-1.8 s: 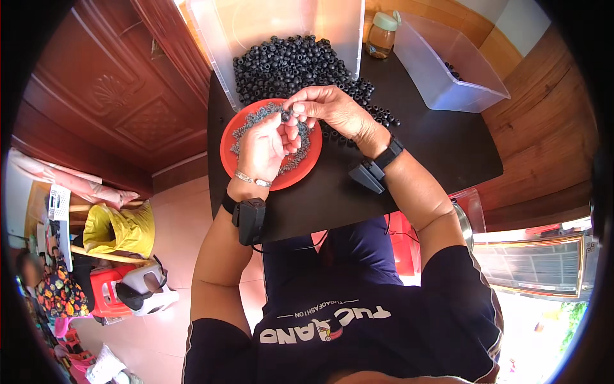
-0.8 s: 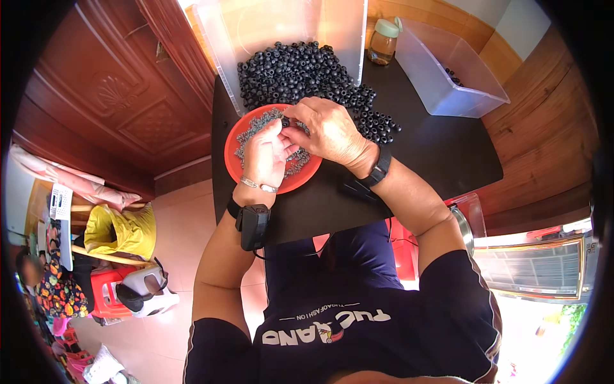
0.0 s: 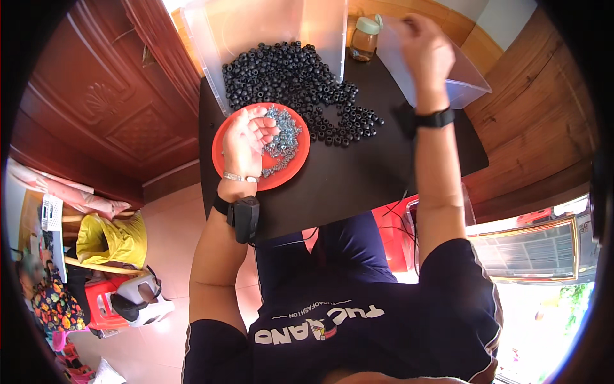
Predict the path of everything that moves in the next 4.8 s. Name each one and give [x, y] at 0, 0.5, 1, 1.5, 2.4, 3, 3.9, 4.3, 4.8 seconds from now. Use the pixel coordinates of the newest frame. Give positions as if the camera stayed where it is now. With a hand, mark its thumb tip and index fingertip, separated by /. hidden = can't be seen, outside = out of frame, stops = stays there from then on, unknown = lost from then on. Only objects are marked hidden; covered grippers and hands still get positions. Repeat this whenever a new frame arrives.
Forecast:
black plastic bead: hidden hidden hidden [273, 112] [273, 112] [248, 103] [248, 104] [278, 116] [275, 117]
left hand: [240, 110]/[264, 111] [257, 110]/[273, 114] [259, 110]/[275, 115] [265, 111]/[279, 111] [262, 113]/[275, 109] [238, 104]/[252, 105] [240, 104]/[254, 107] [268, 115]/[281, 121] [266, 115]/[278, 118]
right hand: [404, 24]/[408, 19] [335, 95]/[331, 90] [327, 104]/[321, 100] [278, 117]/[272, 104] [278, 121]/[277, 109] [275, 124]/[275, 118] [280, 142]/[285, 139] [279, 102]/[277, 107] [278, 107]/[276, 110]

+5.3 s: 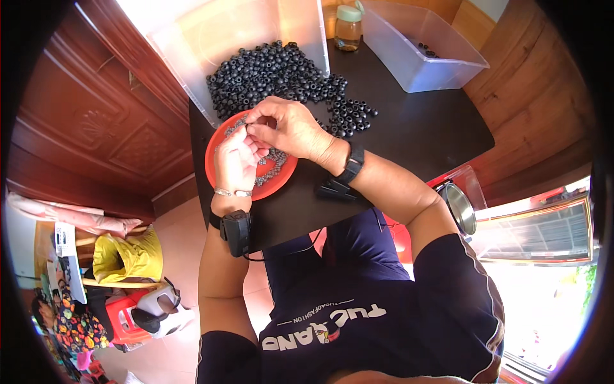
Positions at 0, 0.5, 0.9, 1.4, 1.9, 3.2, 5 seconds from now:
black plastic bead: hidden hidden hidden [268, 113] [260, 120] [264, 112] [257, 123]
right hand: [253, 129]/[253, 123] [307, 84]/[310, 82] [315, 100]/[316, 96] [271, 113]/[264, 111] [266, 123]/[259, 118] [271, 111]/[262, 106] [259, 133]/[254, 119]

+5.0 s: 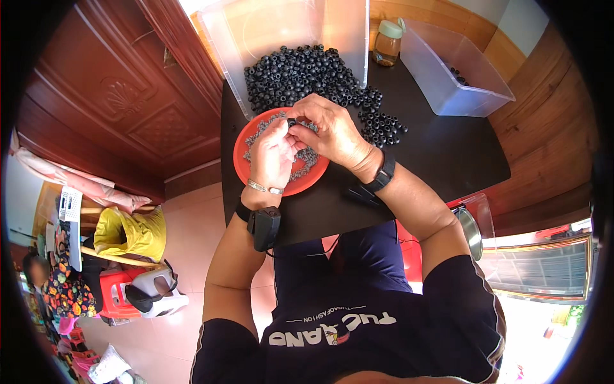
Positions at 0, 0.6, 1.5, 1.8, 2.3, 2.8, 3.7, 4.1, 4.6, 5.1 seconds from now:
left hand: [283, 121]/[293, 119] [272, 125]/[285, 117] [298, 116]/[311, 116] [300, 115]/[313, 119] [298, 117]/[307, 114] [290, 119]/[300, 119] [279, 120]/[291, 116] [280, 120]/[293, 114] [280, 118]/[289, 113] [277, 118]/[290, 121]
right hand: [295, 131]/[294, 117] [287, 137]/[282, 126] [305, 120]/[302, 114] [309, 116]/[306, 111] [305, 126]/[294, 113] [301, 127]/[296, 113] [291, 135]/[292, 116] [293, 134]/[296, 115] [294, 130]/[297, 115] [293, 128]/[294, 119]

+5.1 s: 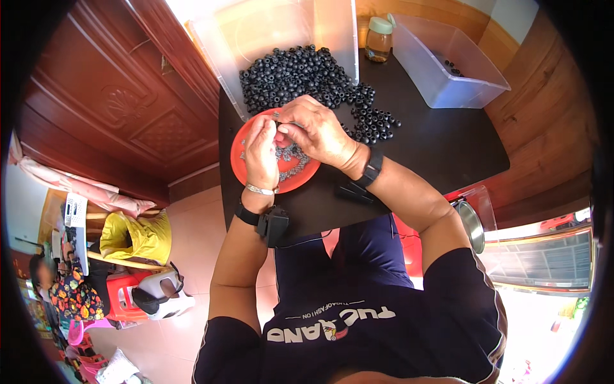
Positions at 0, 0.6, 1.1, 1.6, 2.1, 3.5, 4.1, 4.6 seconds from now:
left hand: [267, 119]/[281, 122] [252, 117]/[269, 117] [258, 116]/[271, 119] [264, 116]/[275, 121] [266, 120]/[282, 117] [265, 121]/[279, 114] [263, 122]/[276, 117] [260, 121]/[274, 117]
right hand: [283, 129]/[283, 120] [363, 41]/[360, 37] [353, 83]/[354, 78] [335, 115]/[334, 105] [281, 129]/[269, 109] [280, 134]/[275, 121] [282, 131]/[281, 117] [280, 130]/[279, 116]

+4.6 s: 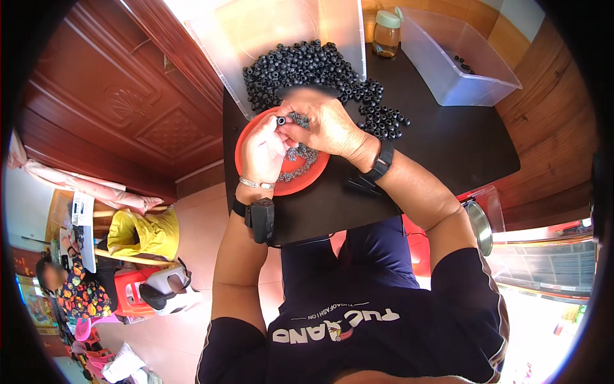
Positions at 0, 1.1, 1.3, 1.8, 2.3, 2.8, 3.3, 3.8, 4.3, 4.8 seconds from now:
black plastic bead: [281, 121] [253, 110] [256, 110] [255, 111] [257, 112] [257, 112] [288, 121] [271, 117] stops
left hand: [267, 119]/[282, 115] [244, 113]/[258, 113] [244, 112]/[255, 113] [247, 111]/[257, 114] [248, 112]/[260, 115] [249, 111]/[261, 115] [275, 119]/[289, 117] [259, 114]/[277, 115] [260, 114]/[275, 122] [262, 114]/[281, 116]
right hand: [287, 128]/[286, 114] [293, 132]/[290, 124] [301, 155]/[295, 153] [299, 156]/[298, 154] [300, 153]/[300, 151] [293, 134]/[293, 132] [289, 109]/[287, 113] [288, 108]/[285, 113] [289, 104]/[291, 109] [286, 121]/[284, 119]

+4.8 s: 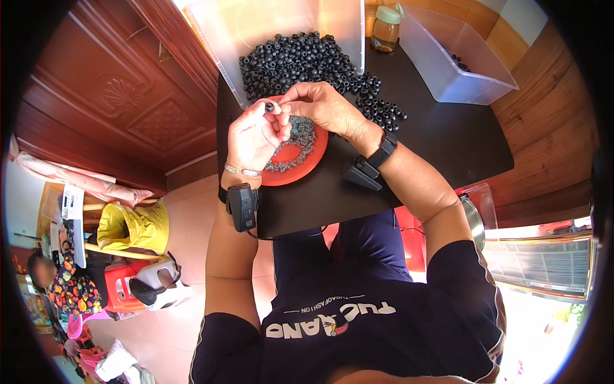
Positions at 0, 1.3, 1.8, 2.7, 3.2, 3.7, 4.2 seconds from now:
black plastic bead: [270, 107] [278, 107] [273, 108] [253, 104] [255, 104] [281, 110] [283, 110]
small silver metal insert: [280, 105] hidden hidden [253, 104] [255, 104] [281, 109] [283, 109]
left hand: [258, 102]/[277, 106] [267, 105]/[282, 105] [264, 105]/[279, 105] [245, 103]/[257, 107] [247, 103]/[259, 107] [269, 107]/[283, 113] [272, 107]/[288, 110]
right hand: [282, 111]/[279, 109] [283, 114]/[284, 102] [281, 113]/[282, 101] [308, 111]/[305, 108] [294, 126]/[291, 122] [289, 96]/[285, 93] [292, 93]/[284, 93]

